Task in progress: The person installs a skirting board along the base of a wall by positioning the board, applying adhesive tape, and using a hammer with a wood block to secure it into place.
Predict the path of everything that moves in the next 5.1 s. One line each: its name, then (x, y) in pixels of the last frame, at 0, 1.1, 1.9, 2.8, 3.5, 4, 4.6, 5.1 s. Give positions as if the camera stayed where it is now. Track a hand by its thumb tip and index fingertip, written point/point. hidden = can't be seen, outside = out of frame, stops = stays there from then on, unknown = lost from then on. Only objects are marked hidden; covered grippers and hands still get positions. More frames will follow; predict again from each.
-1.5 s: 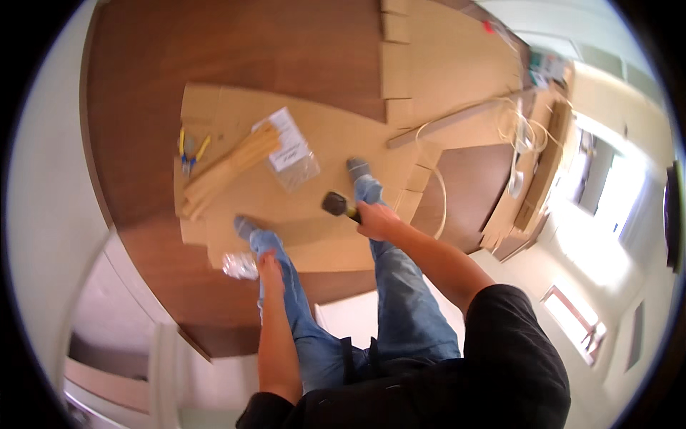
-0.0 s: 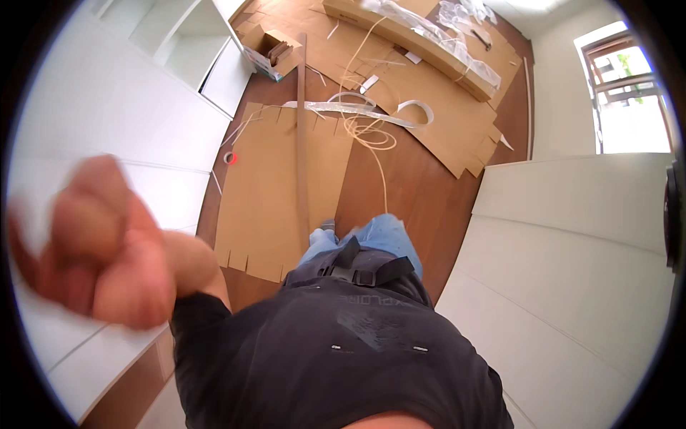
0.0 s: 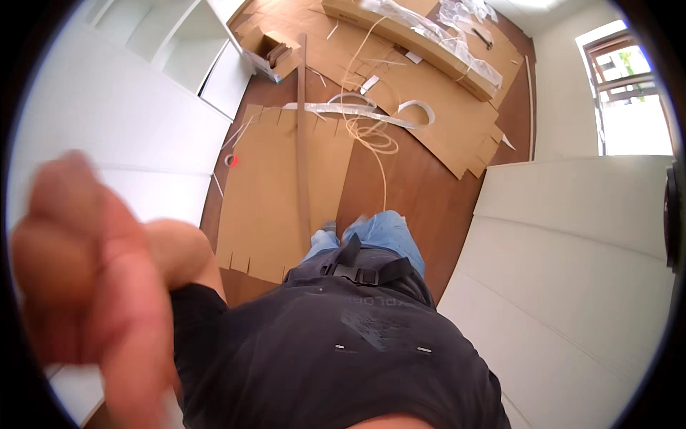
yellow pneumatic nail gun: hidden (487, 139) (530, 75) (527, 52) (555, 56) (539, 32) (509, 50) (503, 67)
right hand: (421, 313)/(424, 316) (481, 151)/(482, 160) (525, 79)/(525, 83) (522, 47)/(519, 50) (552, 51)/(552, 58) (538, 25)/(538, 29) (509, 43)/(507, 46) (501, 61)/(503, 65)

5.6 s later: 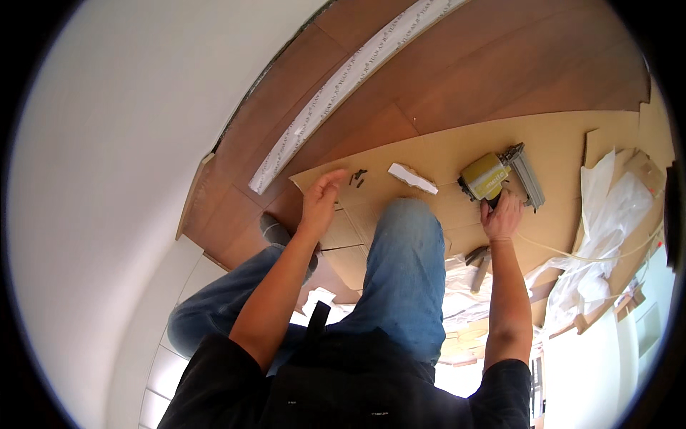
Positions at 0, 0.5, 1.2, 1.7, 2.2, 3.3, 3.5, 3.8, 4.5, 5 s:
yellow pneumatic nail gun: (495, 179) (501, 179) (510, 176) (501, 196) stops
claw hammer with wooden handle: (480, 268) (480, 268) (480, 268) (480, 268) (480, 268) (482, 267) (484, 264) (500, 255) (367, 359) (283, 273)
single small dark nail: hidden hidden (299, 211) (310, 349) (346, 337) (356, 265) (352, 257) (332, 218) (221, 160) (220, 154)
left hand: (336, 183)/(344, 172) (352, 182)/(349, 177) (314, 223)/(314, 212) (300, 361)/(303, 352) (342, 344)/(343, 337) (354, 270)/(354, 261) (349, 262)/(348, 251) (327, 228)/(329, 215) (217, 161)/(224, 159) (215, 157)/(220, 152)
right hand: (485, 200)/(501, 186) (488, 199)/(507, 186) (499, 187)/(518, 180) (315, 347)/(307, 334) (350, 336)/(347, 331) (498, 243)/(508, 242) (490, 243)/(501, 242) (503, 235)/(512, 235) (417, 316)/(421, 305) (313, 255)/(311, 239)

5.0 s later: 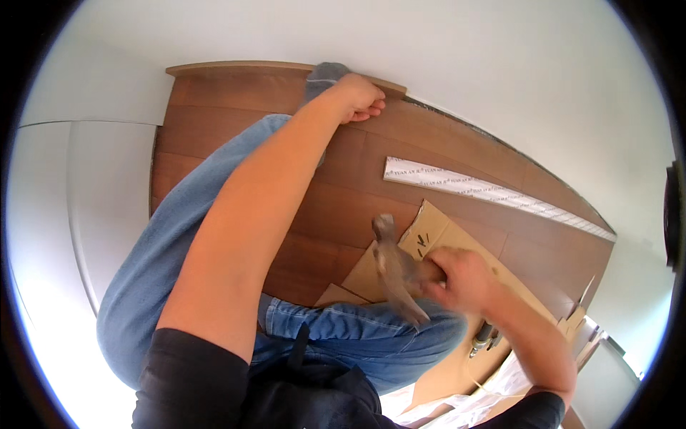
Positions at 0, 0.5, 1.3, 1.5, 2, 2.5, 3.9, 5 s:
claw hammer with wooden handle: (418, 272) (406, 186) (402, 160) (401, 159) (404, 148) (402, 152) (402, 149) (484, 73)
left hand: (381, 94)/(380, 97) (382, 92)/(382, 97) (382, 94)/(381, 98) (383, 93)/(380, 96) (382, 92)/(381, 98) (383, 91)/(382, 99) (382, 89)/(382, 96) (356, 93)/(352, 94)
right hand: (422, 279)/(432, 262) (411, 200)/(426, 184) (407, 169)/(423, 158) (406, 169)/(422, 157) (407, 158)/(422, 148) (409, 161)/(422, 148) (410, 155)/(423, 143) (472, 34)/(466, 55)

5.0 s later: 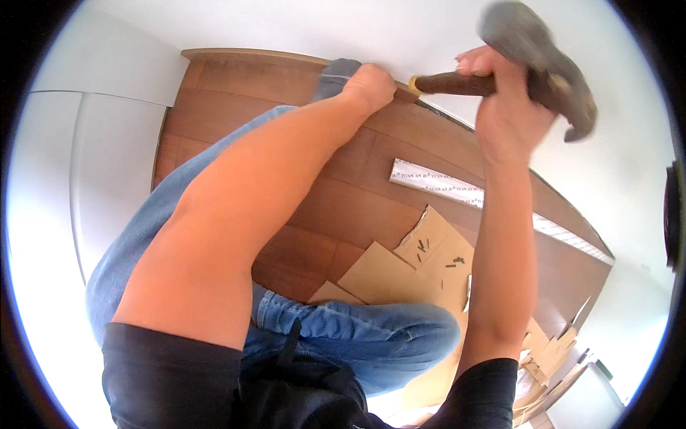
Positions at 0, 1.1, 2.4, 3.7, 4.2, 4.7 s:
claw hammer with wooden handle: (504, 84) (467, 119) (419, 162) (418, 159) (424, 141) (411, 177)
right hand: (495, 43)/(488, 63) (426, 125)/(444, 105) (425, 172)/(445, 156) (427, 170)/(446, 154) (429, 159)/(447, 146) (423, 177)/(438, 159)

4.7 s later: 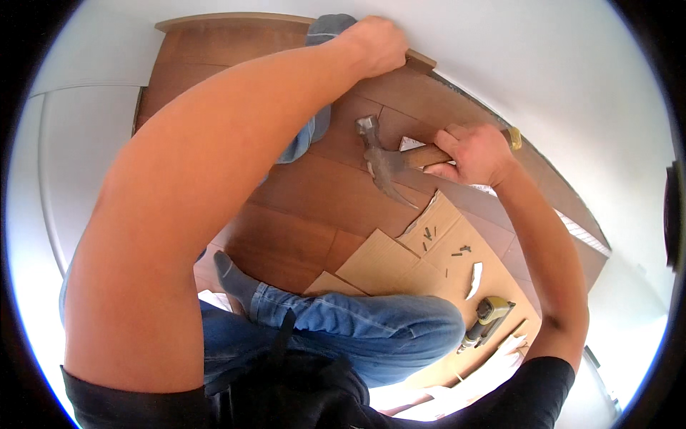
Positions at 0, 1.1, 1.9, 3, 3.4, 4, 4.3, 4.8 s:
claw hammer with wooden handle: (418, 157) (437, 114) (420, 147) (419, 138) (436, 115) (410, 147) (411, 147) (431, 119)
right hand: (433, 159)/(450, 138) (440, 136)/(462, 123) (434, 152)/(453, 132) (429, 148)/(447, 129) (433, 137)/(455, 127) (420, 151)/(440, 135) (421, 149)/(440, 132) (430, 133)/(452, 125)

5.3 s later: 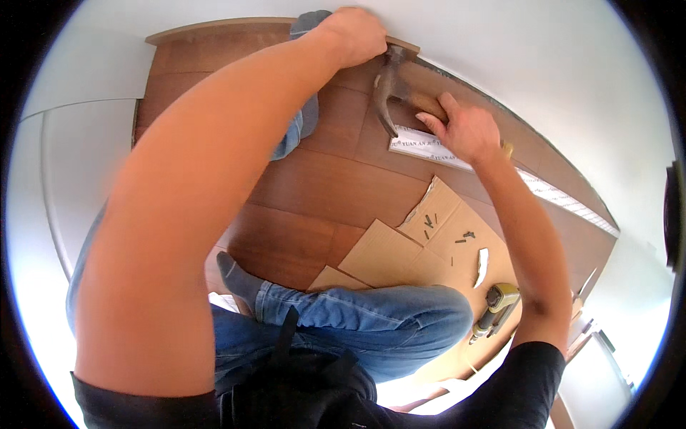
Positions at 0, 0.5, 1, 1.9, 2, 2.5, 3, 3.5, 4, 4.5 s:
claw hammer with wooden handle: (421, 101) (506, 310) (423, 346) (407, 343) (406, 343) (397, 341) (397, 341) (397, 341) (397, 341) (414, 353)
long skirting board with white printed backing: (526, 180) (526, 180) (526, 180) (526, 180) (526, 180) (557, 182) (573, 173) (569, 170) (586, 249) (586, 249)
left hand: (359, 48)/(356, 48) (364, 87)/(362, 84) (303, 53)/(313, 44) (338, 97)/(349, 78) (375, 141)/(387, 109) (393, 124)/(394, 109) (413, 79)/(403, 70) (398, 76)/(381, 50) (340, 70)/(340, 52) (606, 318)/(613, 263)
right hand: (421, 121)/(444, 110) (492, 312)/(496, 308) (415, 345)/(424, 347) (456, 323)/(476, 324) (450, 320)/(472, 322) (437, 321)/(461, 320) (434, 321)/(460, 312) unknown

